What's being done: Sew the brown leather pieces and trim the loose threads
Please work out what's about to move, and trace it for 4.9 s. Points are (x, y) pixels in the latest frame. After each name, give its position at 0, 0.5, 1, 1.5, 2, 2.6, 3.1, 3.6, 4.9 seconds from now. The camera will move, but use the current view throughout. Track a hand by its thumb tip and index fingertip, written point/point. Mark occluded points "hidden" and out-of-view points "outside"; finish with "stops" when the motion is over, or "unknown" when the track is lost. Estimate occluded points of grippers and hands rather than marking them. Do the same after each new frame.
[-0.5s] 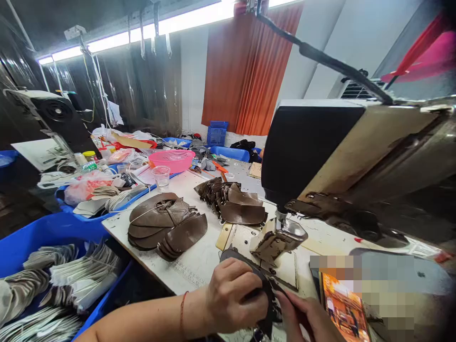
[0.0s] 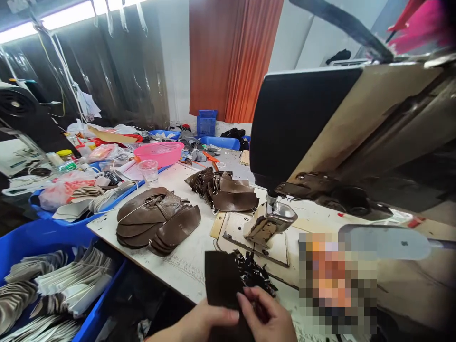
dark brown leather piece: (225, 296) (226, 288) (237, 279) (231, 269) (230, 263) (231, 272) (236, 275) (228, 266) (228, 259)
red-handled thread snips: hidden (274, 281) (268, 302) (276, 281) (272, 289) (271, 307) (299, 292) (294, 287) (286, 285)
string of black tabs with metal buckles: (253, 274) (255, 282) (256, 286) (251, 290) (248, 291) (256, 290) (263, 284) (259, 284) (256, 294)
left hand: (236, 311)/(243, 298) (227, 293)/(242, 286) (258, 284)/(255, 278) (253, 273)/(244, 267) (251, 274)/(243, 267) (254, 288)/(250, 270) (240, 252)/(252, 267) (251, 281)/(247, 259) (258, 283)/(252, 261)
right hand: (236, 293)/(236, 296) (273, 281)/(260, 278) (255, 299)/(251, 305) (255, 282)/(251, 272) (251, 284)/(249, 272) (262, 299)/(257, 304) (269, 285)/(269, 288) (270, 280)/(275, 295) (263, 279)/(268, 295)

